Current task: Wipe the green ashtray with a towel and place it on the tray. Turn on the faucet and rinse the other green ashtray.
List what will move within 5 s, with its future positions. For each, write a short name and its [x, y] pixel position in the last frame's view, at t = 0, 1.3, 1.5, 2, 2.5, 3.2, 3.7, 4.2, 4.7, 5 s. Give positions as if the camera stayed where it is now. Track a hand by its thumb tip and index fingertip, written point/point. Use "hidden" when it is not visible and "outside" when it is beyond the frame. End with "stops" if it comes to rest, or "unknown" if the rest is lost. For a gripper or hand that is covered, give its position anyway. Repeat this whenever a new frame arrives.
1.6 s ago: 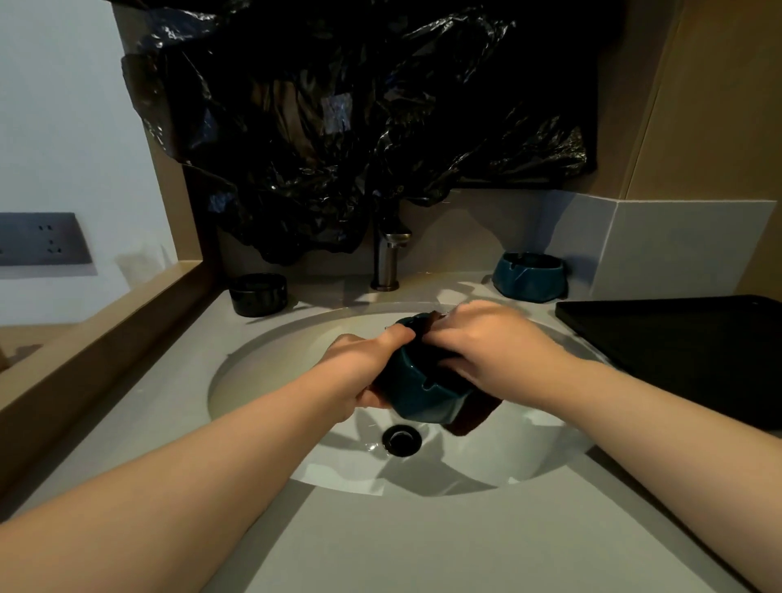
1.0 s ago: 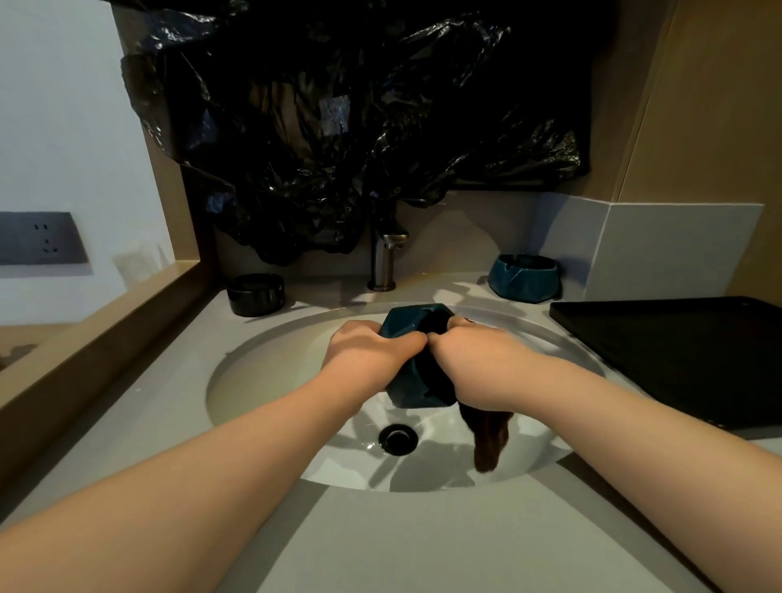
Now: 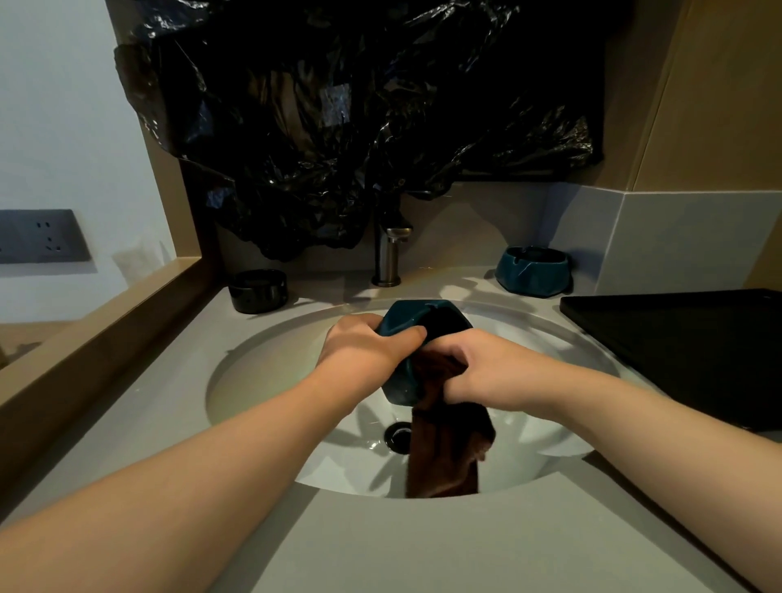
green ceramic ashtray: [419, 346] [431, 378] [424, 359] [422, 359] [443, 343] [581, 317] [641, 295] [651, 313] [646, 310] [685, 307]
brown towel: [447, 428] [460, 357] [465, 386] [473, 411] [559, 361] [716, 475] stops
left hand: [421, 323]/[408, 335] [419, 325]/[404, 350] [410, 312]/[393, 338] [416, 317]/[400, 348] [430, 307]/[415, 326] [582, 282]/[558, 302] [613, 289]/[588, 296] [642, 348]/[601, 317] [637, 333]/[598, 309] [481, 322]/[462, 281]
right hand: [439, 392]/[410, 381] [459, 353]/[459, 357] [452, 363]/[448, 365] [443, 375]/[426, 384] [564, 295]/[544, 284] [736, 284]/[709, 300] [733, 286]/[741, 290] [718, 299]/[732, 306] [721, 291]/[739, 297] [596, 274]/[601, 248]

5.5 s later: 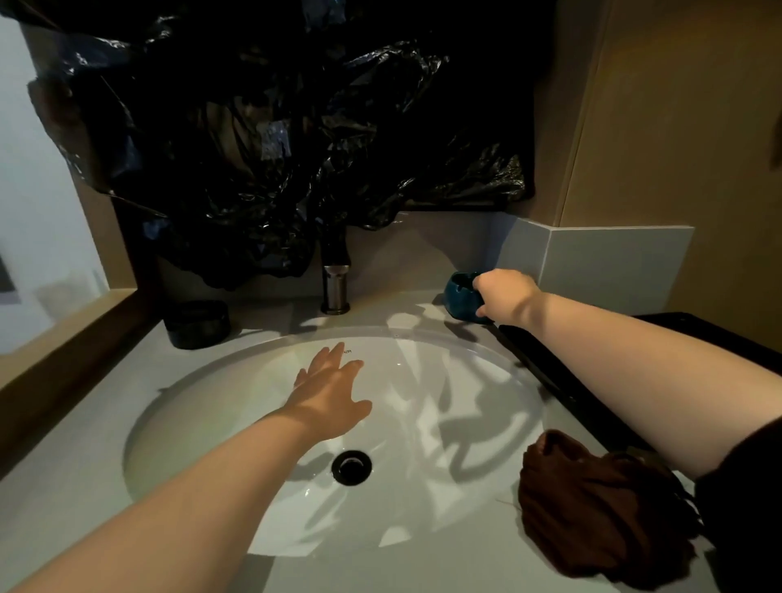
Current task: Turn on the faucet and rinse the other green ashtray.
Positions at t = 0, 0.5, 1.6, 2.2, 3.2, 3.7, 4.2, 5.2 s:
green ceramic ashtray: [467, 297] [438, 305] [355, 344] [345, 339] [344, 341] [344, 343] [340, 355] [352, 364]
dark faucet lever: [334, 236] [334, 236] [346, 225] [342, 223] stops
left hand: [370, 396]/[363, 351] [361, 348]/[356, 346] [335, 339]/[335, 342] [326, 333]/[323, 339] [325, 335]/[324, 342] [320, 352]/[324, 340] [315, 335]/[319, 343] [336, 380]/[331, 355]
right hand: [479, 308]/[485, 296] [458, 316]/[459, 306] [372, 220]/[363, 242] [365, 214]/[358, 222] [388, 243]/[370, 259] [366, 323]/[364, 341] [353, 354]/[349, 365] [365, 364]/[359, 340]

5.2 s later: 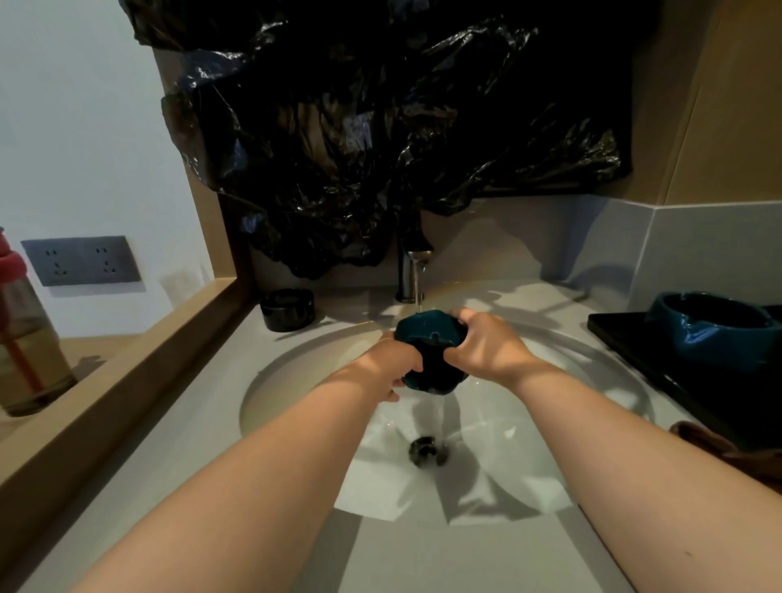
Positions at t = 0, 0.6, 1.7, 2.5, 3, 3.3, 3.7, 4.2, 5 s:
green ceramic ashtray: [430, 351] [421, 349] [413, 339] [421, 335] [436, 343] [426, 350] [412, 357] [410, 342] [429, 330]
left hand: [416, 366]/[409, 342] [391, 355]/[406, 336] [384, 358]/[390, 340] [400, 347]/[406, 343] [411, 335]/[414, 353] [394, 354]/[401, 336] [381, 350]/[394, 340] [388, 365]/[395, 346] [418, 341]/[410, 316]
right hand: [446, 350]/[439, 327] [437, 339]/[440, 322] [423, 331]/[432, 337] [435, 325]/[446, 331] [447, 319]/[452, 344] [430, 333]/[442, 340] [414, 360]/[426, 341] [413, 329]/[430, 322] [444, 345]/[440, 344]

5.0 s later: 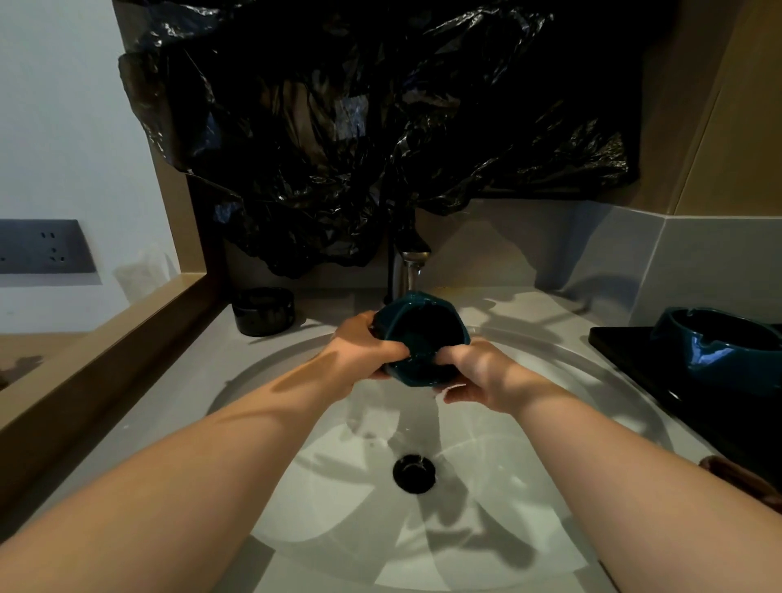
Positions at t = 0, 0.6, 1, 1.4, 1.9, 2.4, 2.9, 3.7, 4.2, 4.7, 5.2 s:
green ceramic ashtray: [420, 339] [424, 334] [421, 349] [420, 338] [416, 356] [407, 353] [398, 363] [401, 342] [414, 364] [422, 334] [411, 341]
left hand: [409, 351]/[400, 323] [416, 341]/[404, 321] [406, 349]/[402, 324] [414, 348]/[400, 321] [396, 360]/[392, 330] [391, 331]/[390, 345] [391, 318]/[390, 343] [386, 296]/[373, 314] [388, 317]/[395, 346] [386, 324]/[396, 354] [394, 326]/[391, 332]
right hand: [436, 356]/[431, 353] [446, 350]/[440, 351] [455, 344]/[443, 338] [448, 351]/[441, 349] [443, 352]/[438, 352] [426, 337]/[429, 376] [408, 403]/[400, 387] [418, 382]/[411, 377] [413, 367]/[409, 365] [447, 322]/[430, 319] [427, 319]/[414, 333]

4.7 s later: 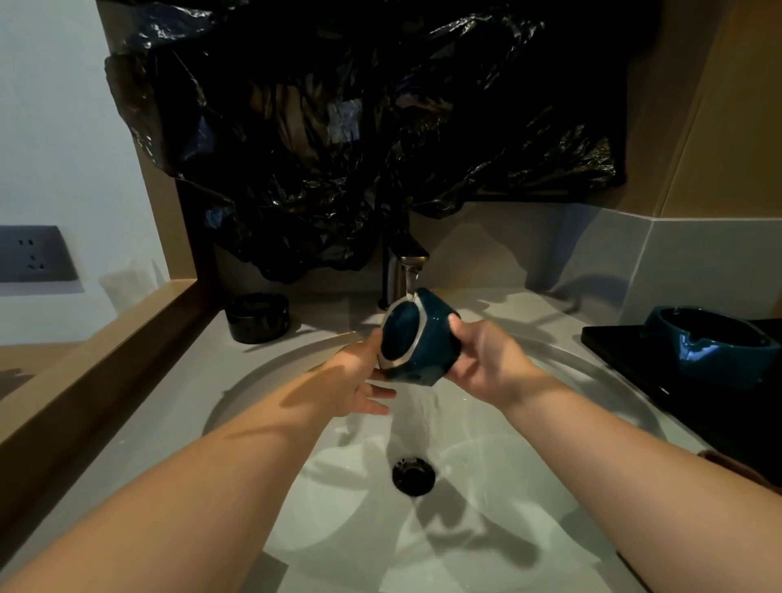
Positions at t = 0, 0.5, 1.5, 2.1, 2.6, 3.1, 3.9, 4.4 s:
green ceramic ashtray: [419, 337] [409, 345] [428, 351] [412, 349] [435, 355] [417, 359] [409, 331] [427, 339]
left hand: [384, 328]/[393, 358] [392, 330]/[388, 336] [391, 322]/[397, 340] [406, 352]/[403, 349] [405, 361]/[421, 335] [395, 334]/[407, 350] [405, 338]/[389, 305] [411, 365]/[419, 320]
right hand: [444, 325]/[428, 322] [425, 323]/[412, 337] [439, 347]/[429, 361] [425, 340]/[417, 353] [438, 334]/[431, 351] [436, 336]/[417, 337] [464, 245]/[433, 186] [458, 264]/[439, 205]

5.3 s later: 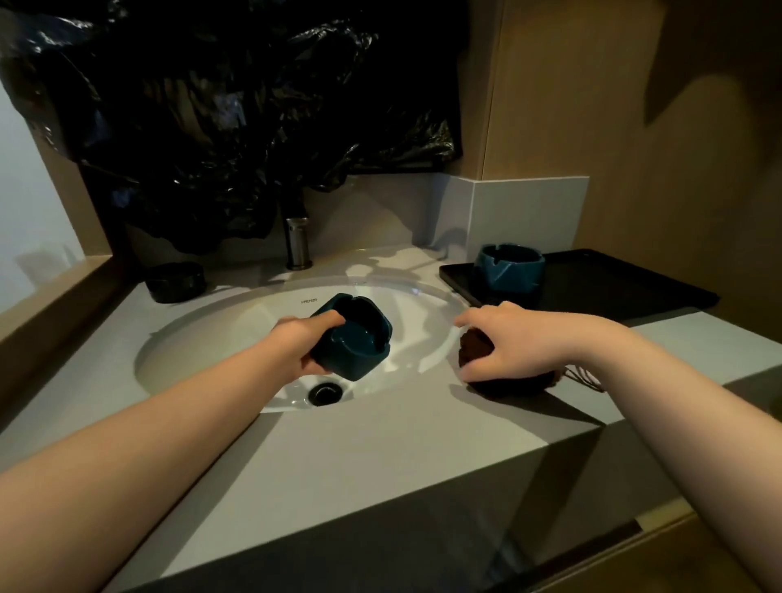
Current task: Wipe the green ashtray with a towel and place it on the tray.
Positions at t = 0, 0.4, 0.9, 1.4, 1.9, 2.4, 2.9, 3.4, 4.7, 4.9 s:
green ceramic ashtray: [351, 336] [341, 333] [302, 302] [315, 295] [311, 286] [321, 287] [334, 303] [324, 308] [333, 306] [322, 302]
brown towel: [503, 364] [474, 349] [400, 278] [412, 305] [390, 332] [403, 332] [408, 292] [360, 321] [386, 340] [381, 339]
left hand: [347, 320]/[331, 328] [339, 315]/[324, 323] [288, 287]/[282, 293] [295, 283]/[298, 292] [290, 263]/[302, 279] [314, 312]/[309, 248] [319, 318]/[319, 280] [313, 321]/[316, 289] [316, 317]/[318, 291] [317, 315]/[308, 278]
right hand: [455, 367]/[447, 320] [445, 329]/[446, 321] [405, 199]/[391, 216] [378, 261]/[366, 237] [332, 308]/[327, 279] [344, 313]/[345, 284] [370, 235]/[382, 216] [334, 287]/[330, 275] [327, 286]/[309, 277] [332, 290]/[312, 281]

